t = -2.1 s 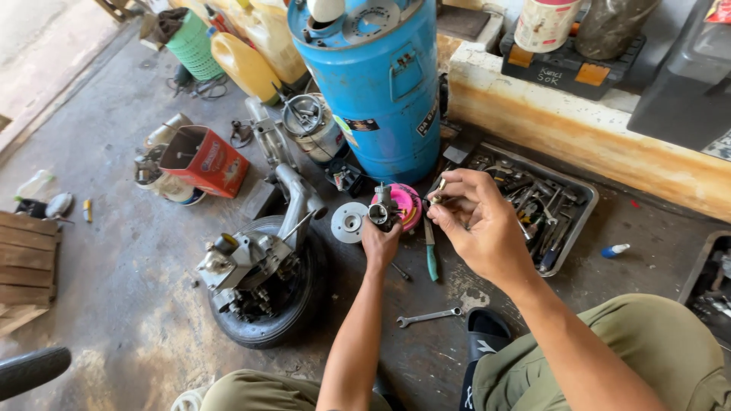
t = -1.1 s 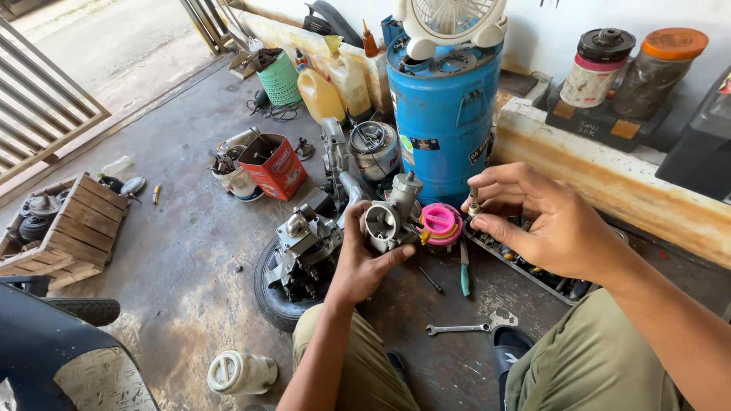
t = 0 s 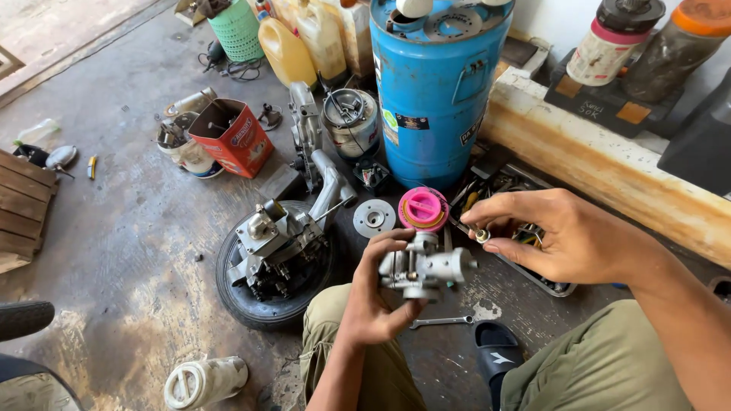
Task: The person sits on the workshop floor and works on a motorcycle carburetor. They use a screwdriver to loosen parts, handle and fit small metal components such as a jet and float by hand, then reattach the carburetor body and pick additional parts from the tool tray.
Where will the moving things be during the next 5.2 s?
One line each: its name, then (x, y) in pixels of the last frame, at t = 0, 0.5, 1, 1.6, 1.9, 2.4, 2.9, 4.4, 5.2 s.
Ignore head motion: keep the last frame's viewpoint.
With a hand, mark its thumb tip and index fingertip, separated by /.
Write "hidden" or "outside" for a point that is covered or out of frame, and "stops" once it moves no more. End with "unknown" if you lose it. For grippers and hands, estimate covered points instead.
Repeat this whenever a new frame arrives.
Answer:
gray metal carburetor: (423, 268) (429, 263) (438, 270) (447, 277) (445, 275) (448, 278) (449, 281) (445, 265) (446, 265)
small brass plunger fitting with silver nut: (481, 234) (474, 237) (457, 242) (453, 242) (454, 238) (455, 223) hidden hidden hidden
tiny metal screw: hidden hidden hidden (436, 236) (428, 231) (427, 225) hidden (456, 243) hidden
left hand: (420, 305)/(407, 246) (420, 294)/(413, 232) (426, 295)/(429, 233) (430, 302)/(442, 245) (432, 300)/(437, 239) (434, 302)/(433, 232) (434, 306)/(435, 231) (438, 290)/(419, 232) (443, 288)/(426, 237)
right hand: (495, 252)/(470, 219) (487, 250)/(455, 230) (470, 256)/(442, 237) (470, 254)/(439, 233) (471, 253)/(439, 224) (467, 239)/(439, 214) (444, 237)/(435, 219) (471, 247)/(462, 241) (468, 250)/(464, 242)

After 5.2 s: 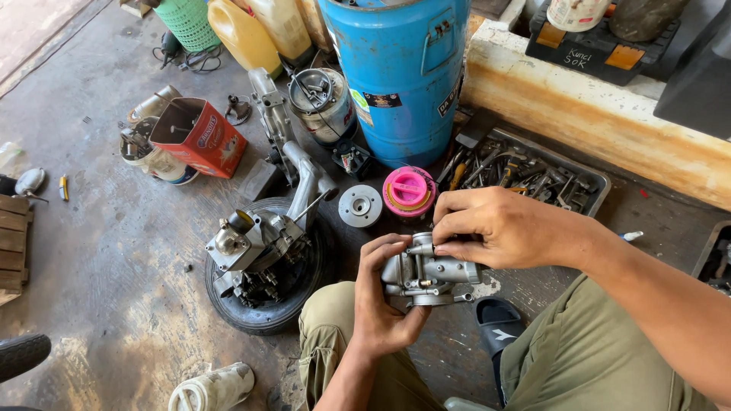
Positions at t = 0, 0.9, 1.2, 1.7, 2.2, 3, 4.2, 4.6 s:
small brass plunger fitting with silver nut: hidden hidden hidden hidden hidden (448, 197) (439, 210) (441, 217)
left hand: (426, 296)/(400, 245) (428, 289)/(404, 248) (431, 290)/(405, 248) (432, 289)/(411, 245) (433, 293)/(397, 241) (444, 305)/(405, 246) (454, 312)/(400, 245) (455, 316)/(401, 254)
right hand: (448, 252)/(441, 245) (442, 249)/(439, 242) (445, 252)/(441, 243) (445, 249)/(442, 242) (464, 233)/(441, 226) (456, 218)/(448, 189) (448, 231)/(434, 188) (453, 239)/(434, 194)

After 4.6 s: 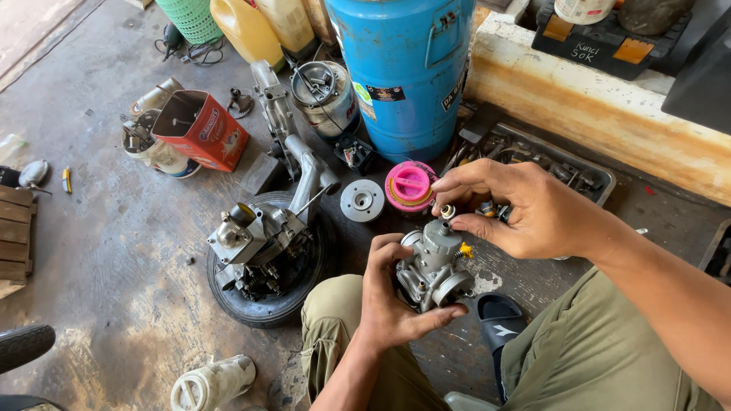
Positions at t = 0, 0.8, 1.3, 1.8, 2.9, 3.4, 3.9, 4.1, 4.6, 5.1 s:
small brass plunger fitting with silver nut: (447, 211) (452, 226) (444, 237) hidden hidden (422, 242) (421, 240) (420, 239) (417, 237) (414, 233)
left hand: (459, 312)/(406, 249) (442, 303)/(415, 245) (440, 298)/(418, 245) (440, 295)/(420, 248) (439, 287)/(410, 240) (440, 285)/(409, 241) (443, 286)/(408, 239) (442, 285)/(407, 239) (443, 280)/(406, 240) (450, 277)/(405, 238)
right hand: (458, 234)/(440, 188) (470, 240)/(448, 224) (473, 246)/(450, 234) (469, 258)/(460, 253) (449, 253)/(434, 239) (440, 250)/(424, 239) (438, 245)/(432, 236) (437, 243)/(437, 234) (425, 235)/(427, 233) (418, 234)/(418, 231)

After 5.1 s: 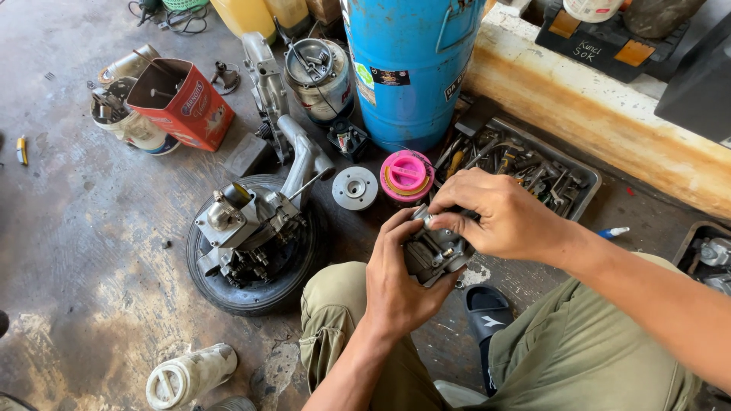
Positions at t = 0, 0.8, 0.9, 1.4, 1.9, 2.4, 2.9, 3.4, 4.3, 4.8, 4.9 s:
gray metal carburetor: (435, 250) (436, 248) (437, 247) (438, 246) (438, 242) (417, 268) (414, 163) (442, 108) (433, 116) stops
small brass plunger fitting with silver nut: (428, 219) (429, 220) (430, 220) (433, 218) (438, 213) (421, 174) (405, 136) (431, 91) (423, 100) (420, 106) (419, 106)
left hand: (460, 266)/(417, 224) (456, 265)/(419, 224) (456, 264)/(418, 224) (456, 267)/(419, 224) (458, 264)/(421, 220) (425, 294)/(404, 241) (433, 189)/(389, 146) (458, 133)/(414, 98) (447, 139)/(407, 107) stops
right hand: (434, 220)/(432, 217) (432, 217)/(440, 221) (431, 216)/(438, 216) (440, 213)/(445, 218) (446, 204)/(451, 205) (424, 237)/(432, 238) (481, 113)/(487, 114) (501, 152)/(497, 122) (478, 147)/(483, 125) (462, 125)/(503, 127) (468, 122)/(507, 124)

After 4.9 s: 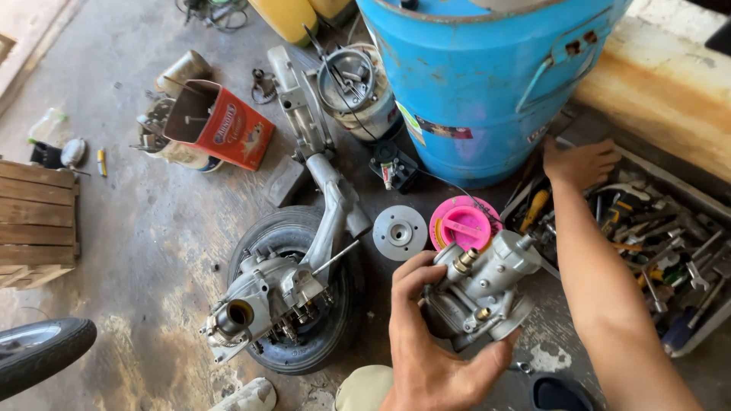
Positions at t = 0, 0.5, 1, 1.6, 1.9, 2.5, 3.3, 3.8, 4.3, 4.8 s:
gray metal carburetor: (482, 290) (478, 286) (469, 311) (466, 375) (468, 373) (480, 372) (483, 366) (488, 348) (477, 303) (474, 282)
small brass plunger fitting with silver nut: (465, 261) (462, 255) (455, 276) (481, 344) (478, 358) (497, 349) (496, 347) (498, 324) (474, 276) (476, 251)
left hand: (505, 335)/(441, 269) (500, 331)/(436, 265) (491, 351)/(428, 286) (460, 410)/(447, 338) (464, 409)/(456, 337) (475, 402)/(474, 337) (472, 396)/(476, 330) (477, 384)/(482, 317) (484, 333)/(449, 267) (483, 317)/(442, 250)
right hand: (550, 137)/(609, 142) (561, 171)/(580, 141) (571, 247)/(561, 229) (507, 385)/(490, 334) (479, 369)/(468, 346) (501, 359)/(499, 340) (506, 342)/(506, 349) (511, 321)/(506, 321) (545, 184)/(560, 164) (555, 158)/(555, 134)

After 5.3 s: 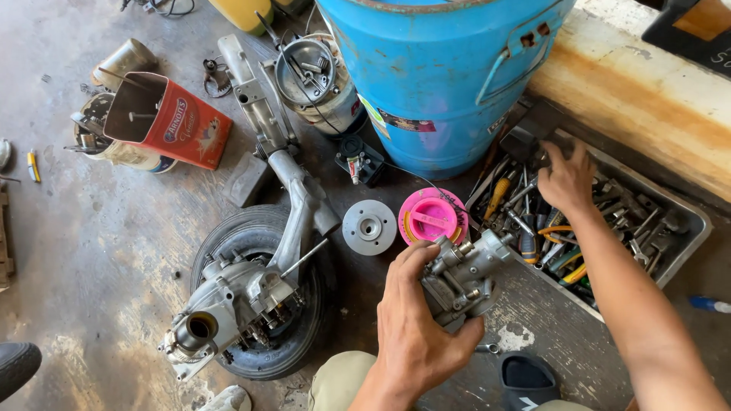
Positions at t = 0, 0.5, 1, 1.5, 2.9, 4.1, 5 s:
gray metal carburetor: (463, 280) (466, 282) (466, 281) (466, 287) (474, 339) (467, 315) (467, 302)
small brass plunger fitting with silver nut: (463, 250) (465, 251) (467, 251) (468, 257) (480, 314) (473, 288) (469, 275)
left hand: (472, 314)/(430, 246) (476, 315)/(432, 249) (475, 316)/(433, 247) (475, 321)/(437, 252) (467, 377)/(457, 303) (465, 354)/(445, 276) (472, 340)/(438, 269)
right hand: (545, 171)/(544, 140) (540, 167)/(540, 139) (539, 167)/(540, 142) (526, 196)/(520, 184) (541, 193)/(547, 169) (538, 179)/(551, 152) (543, 155)/(554, 124)

